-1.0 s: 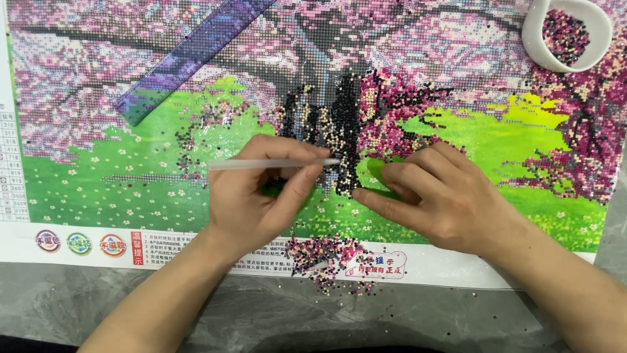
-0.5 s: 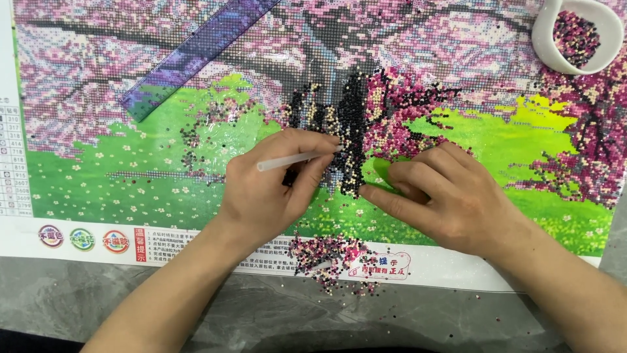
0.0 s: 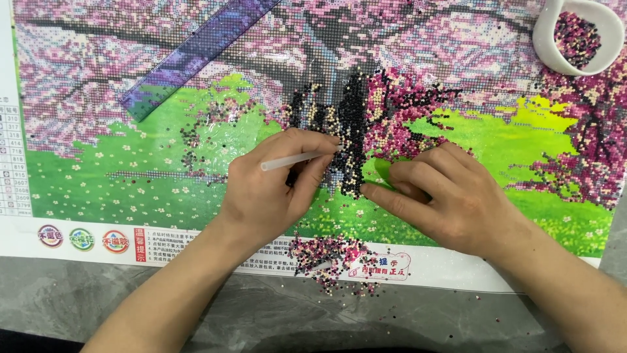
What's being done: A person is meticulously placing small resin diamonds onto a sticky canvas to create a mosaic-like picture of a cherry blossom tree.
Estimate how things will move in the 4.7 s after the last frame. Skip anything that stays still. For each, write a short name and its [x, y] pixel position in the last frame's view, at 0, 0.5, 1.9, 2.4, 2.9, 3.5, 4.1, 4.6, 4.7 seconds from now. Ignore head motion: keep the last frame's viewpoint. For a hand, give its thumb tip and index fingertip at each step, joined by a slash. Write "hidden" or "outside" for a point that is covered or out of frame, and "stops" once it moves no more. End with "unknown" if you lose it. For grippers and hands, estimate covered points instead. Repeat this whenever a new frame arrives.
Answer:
translucent white diamond painting pen: [301, 158] [297, 159] hidden hidden hidden [369, 268] [347, 264] [341, 246] [342, 241]
right hand: [387, 184]/[366, 184] [387, 184]/[368, 183] [465, 250]/[440, 241] [457, 256]/[438, 240] [457, 248]/[437, 238] [465, 231]/[438, 225] [427, 263]/[423, 258] [437, 256]/[429, 249] [437, 261]/[430, 250]

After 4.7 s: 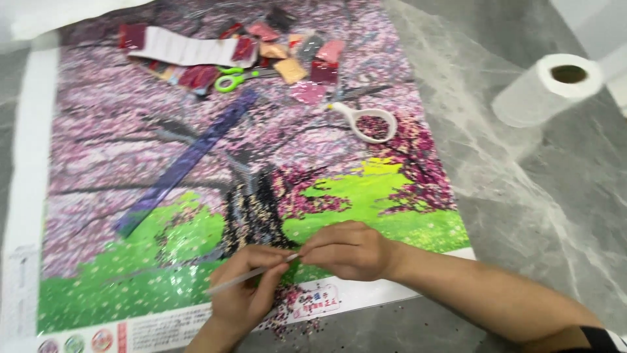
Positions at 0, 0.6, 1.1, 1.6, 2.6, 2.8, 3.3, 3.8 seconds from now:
translucent white diamond painting pen: [253, 274] [252, 257] [247, 258] [297, 280] [276, 289] [281, 304] [302, 314] [305, 316]
left hand: [284, 262]/[284, 262] [283, 261]/[281, 257] [277, 261]/[278, 257] [310, 284]/[313, 272] [309, 286]/[308, 276] [299, 293]/[314, 289] [304, 306]/[313, 311] [306, 303]/[315, 309]
right hand: [311, 266]/[303, 260] [302, 269]/[299, 265] [307, 243]/[300, 253] [305, 227]/[298, 237] [308, 224]/[300, 230] [315, 222]/[303, 230] [313, 228]/[301, 232] [313, 226]/[302, 233]

